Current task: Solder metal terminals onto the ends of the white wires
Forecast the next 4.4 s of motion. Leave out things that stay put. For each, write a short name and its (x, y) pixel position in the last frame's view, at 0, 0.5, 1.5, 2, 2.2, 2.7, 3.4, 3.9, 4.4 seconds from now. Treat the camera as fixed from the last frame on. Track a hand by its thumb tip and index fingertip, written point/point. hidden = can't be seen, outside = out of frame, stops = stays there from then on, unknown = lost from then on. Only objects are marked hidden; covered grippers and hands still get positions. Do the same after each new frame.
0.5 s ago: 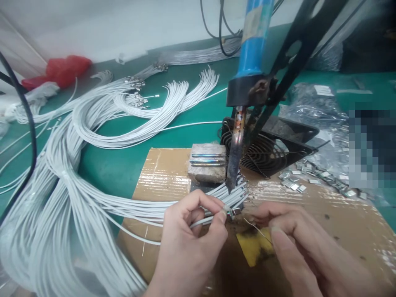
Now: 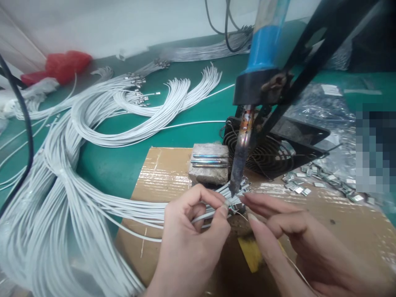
white wire: (202, 217) (202, 208) stops
small metal terminal: (238, 209) (235, 199) stops
thin solder wire: hidden (294, 252) (297, 251) (299, 253) (299, 253) (295, 251) (293, 255) (294, 260) (295, 263)
left hand: (229, 210)/(226, 216) (233, 199)/(229, 205) (233, 197)/(226, 205) (232, 196)/(226, 205) (231, 196)/(226, 203) (232, 197)/(227, 204) (231, 198)/(226, 205) (231, 197)/(226, 204) (228, 197)/(227, 206)

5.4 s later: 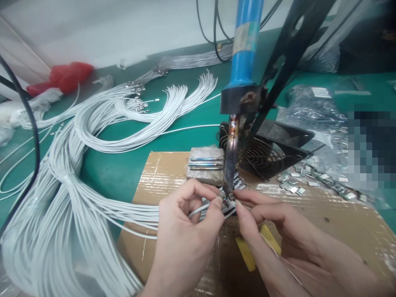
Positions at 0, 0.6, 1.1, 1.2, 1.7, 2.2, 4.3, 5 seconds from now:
white wire: (198, 210) (199, 210) (199, 211) (199, 211) (199, 213) (198, 214) (151, 282) (151, 282)
small metal terminal: (230, 200) (230, 200) (229, 200) (229, 201) (230, 200) (230, 200) (257, 284) (257, 284)
right hand: (235, 207)/(241, 223) (237, 211)/(243, 227) (240, 212)/(243, 226) (240, 213)/(243, 227) (238, 217)/(239, 221) (239, 225)/(238, 221) (291, 253)/(288, 276) (290, 257)/(296, 286)

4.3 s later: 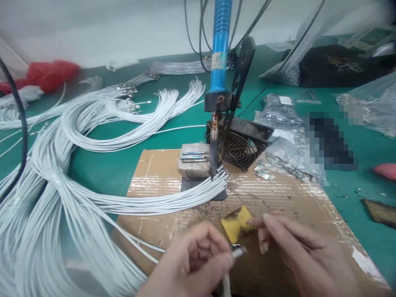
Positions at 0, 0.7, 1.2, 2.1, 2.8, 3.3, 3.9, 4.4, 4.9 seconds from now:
thin solder wire: hidden hidden (270, 260) (271, 246) (285, 252) (282, 248) (278, 243) (325, 201) (302, 224)
white wire: hidden (215, 247) (211, 243) (213, 243) (207, 248) (200, 240) (204, 238) (199, 224) (199, 217)
small metal terminal: hidden hidden hidden hidden hidden hidden hidden (266, 176) (251, 208)
right hand: (261, 219)/(260, 240) (257, 218)/(262, 240) (228, 227)/(227, 245) (229, 234)/(229, 252) (230, 230)/(231, 247) unknown

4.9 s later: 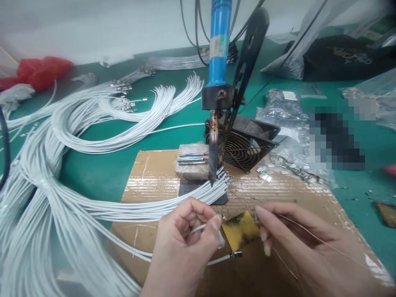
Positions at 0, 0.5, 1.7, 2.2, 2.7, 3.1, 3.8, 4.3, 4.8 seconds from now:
thin solder wire: (312, 235) (289, 245) hidden hidden (265, 225) (264, 223) (266, 224) (267, 225) (268, 227)
white wire: (198, 229) (200, 232) (193, 215) (189, 204) (188, 197) stops
small metal terminal: (255, 215) (230, 227) (222, 206) (215, 194) (215, 187) stops
left hand: (227, 220)/(216, 224) (231, 227)/(222, 235) (216, 206)/(215, 215) (211, 198)/(209, 205) (209, 188)/(207, 193) stops
right hand: (255, 215)/(256, 217) (228, 217)/(229, 224) unknown

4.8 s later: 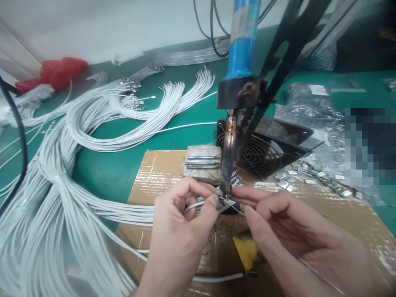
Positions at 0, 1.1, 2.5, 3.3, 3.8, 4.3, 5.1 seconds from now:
thin solder wire: (297, 257) (297, 256) (295, 256) (307, 257) (356, 258) outside (372, 231)
white wire: (195, 205) (195, 206) (195, 209) (200, 224) hidden hidden hidden
small metal terminal: (227, 197) (228, 197) (228, 200) (234, 212) hidden hidden hidden
white wire: hidden hidden hidden hidden hidden (204, 242) (209, 260)
left hand: (220, 194)/(217, 202) (220, 197)/(217, 203) (218, 197)/(218, 206) (225, 213)/(224, 224) unknown
right hand: (247, 211)/(253, 233) (247, 211)/(254, 232) (245, 211)/(249, 227) (259, 209)/(263, 216) unknown

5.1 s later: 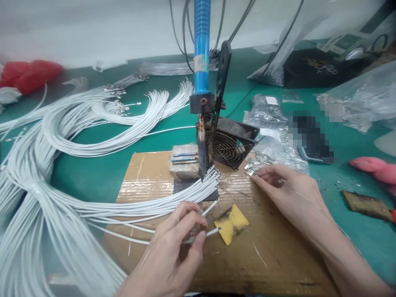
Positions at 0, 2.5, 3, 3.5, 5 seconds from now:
white wire: (193, 237) (181, 245) (181, 262) (180, 263) (179, 239)
small metal terminal: (250, 172) (256, 210) stops
left hand: (201, 229)/(209, 237) (196, 233)/(198, 243) (193, 253)/(197, 259) (193, 257)/(195, 255) (191, 225)/(192, 244)

